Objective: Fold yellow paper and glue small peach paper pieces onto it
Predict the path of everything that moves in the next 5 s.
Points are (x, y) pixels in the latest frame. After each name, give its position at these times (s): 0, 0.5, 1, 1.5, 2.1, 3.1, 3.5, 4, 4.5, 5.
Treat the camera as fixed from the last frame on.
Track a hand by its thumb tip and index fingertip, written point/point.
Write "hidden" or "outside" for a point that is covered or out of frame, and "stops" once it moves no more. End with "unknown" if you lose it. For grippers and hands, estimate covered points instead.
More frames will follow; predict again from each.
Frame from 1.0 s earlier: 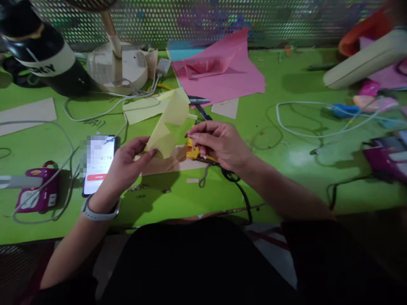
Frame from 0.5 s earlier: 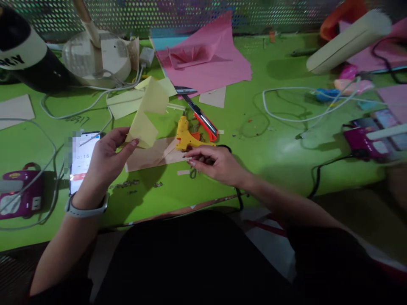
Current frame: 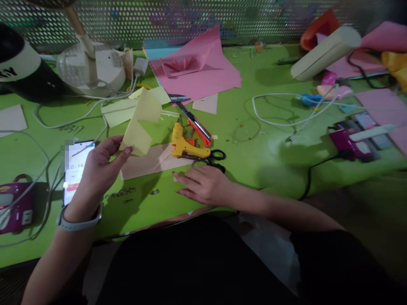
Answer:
folded yellow paper glasses: (143, 122) (142, 122) (139, 124) (143, 124) (147, 128) (139, 136) stops
yellow hot glue gun: (183, 146) (183, 146) (183, 146) (183, 146) (183, 146) (183, 146) (183, 146) (180, 146) (185, 146) (213, 147)
tiny peach paper piece: hidden hidden hidden hidden (162, 156) (161, 160) (159, 163) (152, 158) (153, 161) (154, 161)
right hand: (180, 191)/(174, 177) (187, 178)/(181, 164) (172, 196)/(163, 167) (178, 163)/(170, 159) (166, 157)/(162, 158) (165, 164)/(158, 159) (162, 167)/(155, 163) (193, 158)/(186, 139) (193, 156)/(188, 143) (201, 165)/(199, 150)

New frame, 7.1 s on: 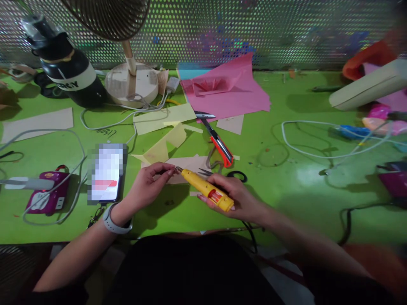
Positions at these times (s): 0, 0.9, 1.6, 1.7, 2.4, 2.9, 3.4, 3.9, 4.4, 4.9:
folded yellow paper glasses: (165, 144) (165, 144) (165, 144) (165, 144) (165, 144) (165, 144) (167, 148) (175, 151) stops
yellow hot glue gun: (207, 190) (202, 167) (197, 175) stops
tiny peach paper piece: (176, 169) (176, 169) (180, 172) (180, 172) (181, 174) (184, 171) (168, 161) (171, 169) hidden hidden
left hand: (174, 172)/(177, 171) (174, 170)/(176, 169) (178, 177)/(180, 177) (178, 177)/(180, 178) (180, 179)/(181, 182) (171, 167)/(178, 175) (155, 167)/(157, 149) (158, 172)/(164, 156) stops
right hand: (205, 199)/(208, 194) (207, 173)/(206, 162) (191, 180)/(180, 178) (191, 181)/(180, 180) (190, 184)/(181, 181) (191, 178)/(184, 177) (168, 162)/(169, 162) (170, 170)/(170, 171) stops

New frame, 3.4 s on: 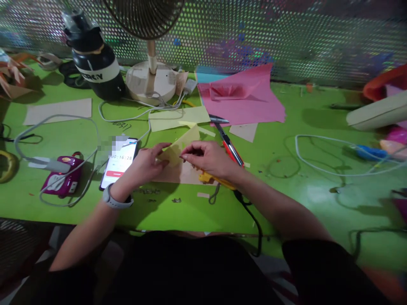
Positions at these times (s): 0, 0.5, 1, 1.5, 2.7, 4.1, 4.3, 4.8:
folded yellow paper glasses: (181, 146) (188, 149) stops
tiny peach paper piece: (181, 158) (183, 166) hidden hidden hidden hidden hidden hidden
left hand: (167, 163)/(170, 146) (170, 168)/(177, 153) (171, 168)/(177, 154) (170, 169)/(177, 154) (175, 168)/(178, 161) (177, 168)/(176, 158) (178, 168)/(176, 160) (179, 167)/(177, 154)
right hand: (181, 158)/(181, 159) (182, 167)/(181, 167) (181, 166)/(180, 166) (182, 165)/(181, 166) (182, 166)/(180, 168) (193, 143)/(189, 130) (193, 142)/(189, 130) (197, 140)/(192, 129)

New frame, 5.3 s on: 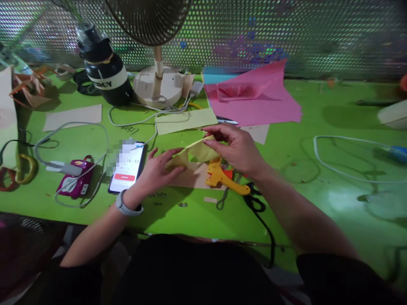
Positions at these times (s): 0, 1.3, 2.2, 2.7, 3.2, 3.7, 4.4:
folded yellow paper glasses: (191, 152) (187, 143) stops
tiny peach paper piece: hidden hidden hidden hidden (196, 178) (204, 181) (204, 185)
left hand: (182, 167)/(183, 150) (196, 177)/(195, 175) (188, 215)/(195, 193) (180, 176)/(193, 172) (197, 180)/(196, 176) (203, 186)/(206, 182) (201, 183)/(199, 189)
right hand: (204, 142)/(200, 132) (230, 185)/(227, 170) (228, 194)/(220, 188) (226, 196)/(220, 191) (228, 186)/(222, 183) (209, 184)/(210, 182) (215, 193)/(208, 194)

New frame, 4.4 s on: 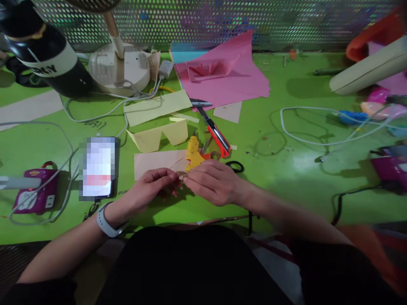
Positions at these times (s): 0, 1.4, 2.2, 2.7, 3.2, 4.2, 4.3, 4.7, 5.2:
yellow hot glue gun: (195, 155) (197, 158) (210, 159) (201, 183) (198, 185) (198, 186) (198, 186) (206, 178) (245, 135)
tiny peach paper piece: (181, 177) (173, 167) (172, 164) (168, 161) (171, 163) (170, 165) (170, 165) (168, 163) (168, 161)
long narrow peach paper strip: hidden hidden hidden (180, 215) (187, 217) (186, 216) (186, 217) (188, 207) (220, 144)
left hand: (178, 175)/(178, 181) (175, 170)/(175, 173) (174, 168)/(174, 171) (168, 164)/(169, 163) stops
right hand: (192, 183)/(185, 186) (206, 170)/(201, 153) (211, 174)/(211, 153) (202, 200)/(201, 182) (199, 203)/(200, 186) (198, 199)/(201, 188) (198, 199)/(201, 188) (205, 186)/(206, 176) (243, 144)/(243, 135)

